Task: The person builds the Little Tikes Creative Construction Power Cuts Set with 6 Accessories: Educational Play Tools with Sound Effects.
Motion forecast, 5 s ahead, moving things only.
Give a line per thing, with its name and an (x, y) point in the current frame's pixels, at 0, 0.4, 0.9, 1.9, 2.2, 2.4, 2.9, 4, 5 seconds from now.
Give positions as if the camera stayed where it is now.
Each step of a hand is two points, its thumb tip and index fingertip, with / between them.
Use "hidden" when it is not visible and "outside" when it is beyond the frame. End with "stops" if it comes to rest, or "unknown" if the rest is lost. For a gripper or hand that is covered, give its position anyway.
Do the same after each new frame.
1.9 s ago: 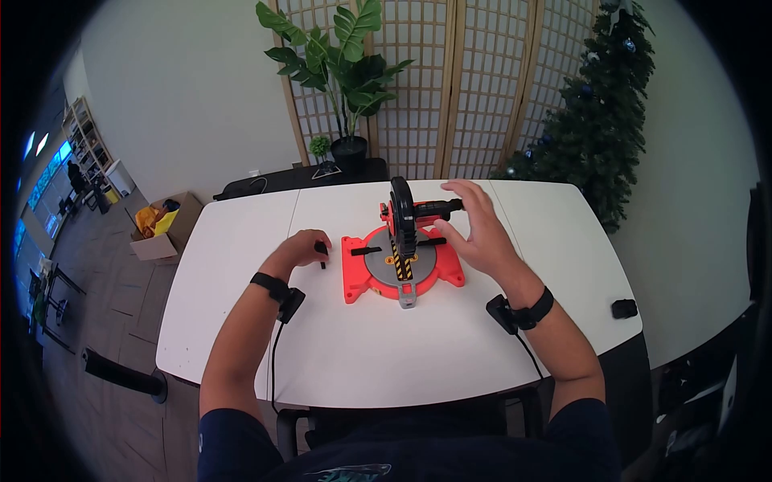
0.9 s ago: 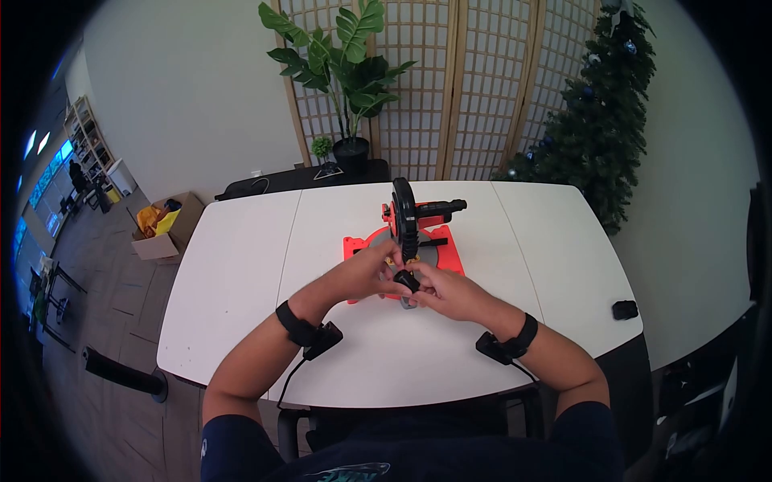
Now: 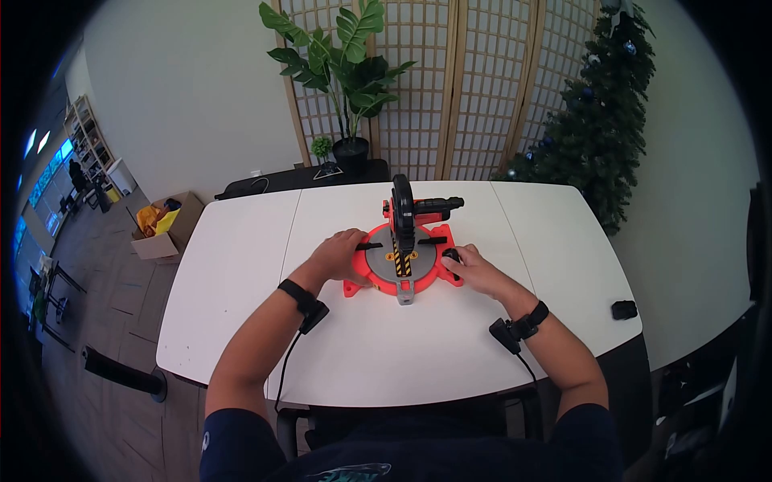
black screw-in knob: (451, 258) (436, 272) (443, 273) (434, 286) stops
left hand: (368, 284)/(364, 235) (370, 279)/(363, 229) (380, 273)/(358, 230) (388, 266)/(369, 231) (384, 271)/(370, 231) (383, 272)/(369, 231) (385, 260)/(370, 231) stops
right hand: (442, 254)/(445, 253) (433, 279)/(434, 265) (437, 276)/(440, 262) (430, 288)/(439, 280) (423, 298)/(434, 280) (424, 294)/(434, 278) (423, 295)/(432, 278) (423, 295)/(429, 273) (430, 295)/(442, 278)

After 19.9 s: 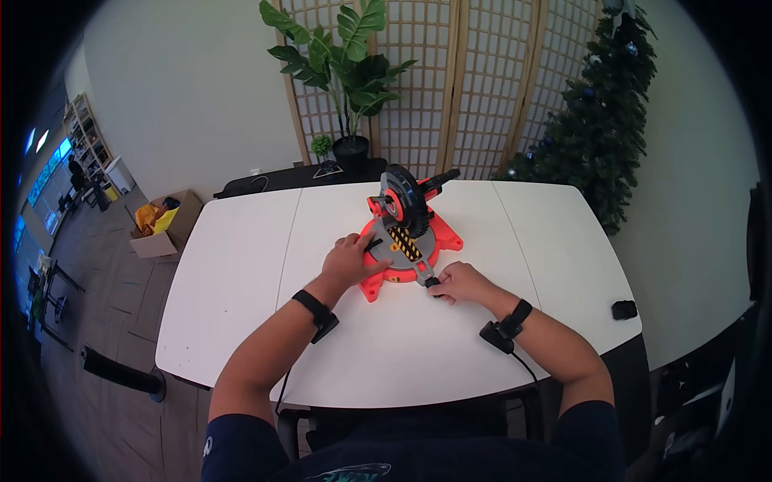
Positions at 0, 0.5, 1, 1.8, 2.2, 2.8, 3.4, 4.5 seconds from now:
orange toy miter saw: (402, 235) (403, 236) (404, 239) (405, 243) (408, 247) stops
black screw-in knob: (433, 286) (432, 289) (427, 297) (416, 307) (413, 312) (410, 317) stops
left hand: (389, 262)/(370, 231) (386, 276)/(369, 230) (381, 272)/(364, 228) (375, 273)/(370, 235) (375, 275)/(375, 239) (373, 280)/(377, 239) (366, 262)/(364, 230) (229, 304)/(231, 292)
right hand: (428, 288)/(442, 286) (425, 289)/(438, 290) (419, 296)/(437, 303) (449, 271)/(456, 234) (450, 277)/(451, 226) (454, 284)/(451, 233) (464, 268)/(459, 241) (618, 290)/(611, 275)

